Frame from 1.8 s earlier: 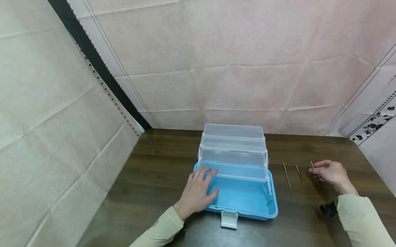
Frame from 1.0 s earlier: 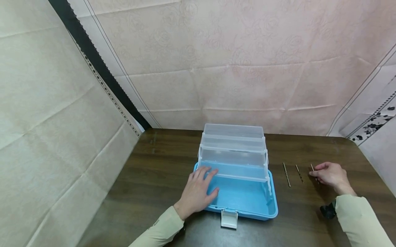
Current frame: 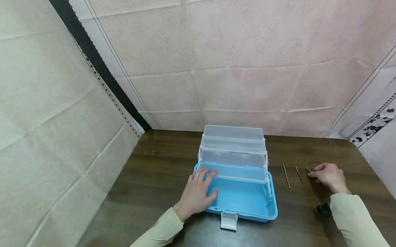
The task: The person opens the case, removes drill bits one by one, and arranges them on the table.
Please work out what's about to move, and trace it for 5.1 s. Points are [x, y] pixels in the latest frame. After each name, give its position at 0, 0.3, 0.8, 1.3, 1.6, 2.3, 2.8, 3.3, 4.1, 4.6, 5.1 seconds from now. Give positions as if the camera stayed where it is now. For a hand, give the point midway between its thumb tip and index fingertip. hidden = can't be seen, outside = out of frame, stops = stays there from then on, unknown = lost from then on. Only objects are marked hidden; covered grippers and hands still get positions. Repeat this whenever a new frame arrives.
right hand: [312, 174] [312, 173] [312, 174] [312, 174] [312, 174] [289, 156] [262, 147] [256, 147] [253, 147] stops

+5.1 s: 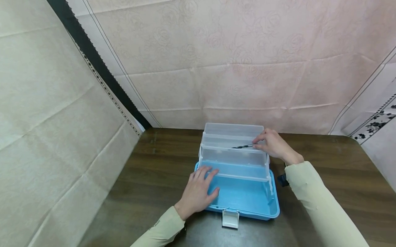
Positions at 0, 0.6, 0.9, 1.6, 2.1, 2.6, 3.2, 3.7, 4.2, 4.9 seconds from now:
large black drill bit with silver shank: [246, 146] [246, 146] [244, 146] [247, 143] [250, 144] [251, 143] [253, 140] [257, 138] [261, 135] [264, 133]
right hand: [253, 146] [253, 147] [254, 146] [258, 144] [258, 143] [257, 144] [258, 140] [261, 136] [264, 132] [267, 128]

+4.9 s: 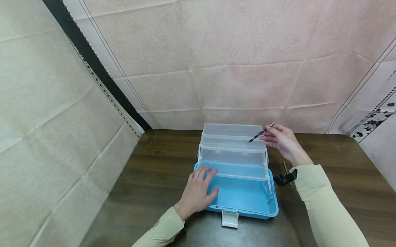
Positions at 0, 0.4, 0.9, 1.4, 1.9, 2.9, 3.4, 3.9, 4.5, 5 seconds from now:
large black drill bit with silver shank: [262, 132] [264, 136] [264, 139] [267, 141] [273, 142] [292, 149] [308, 152] [317, 156] [324, 163] [327, 168]
right hand: [264, 127] [264, 128] [260, 132] [262, 134] [267, 134] [286, 142] [300, 144] [310, 148] [318, 155] [324, 162]

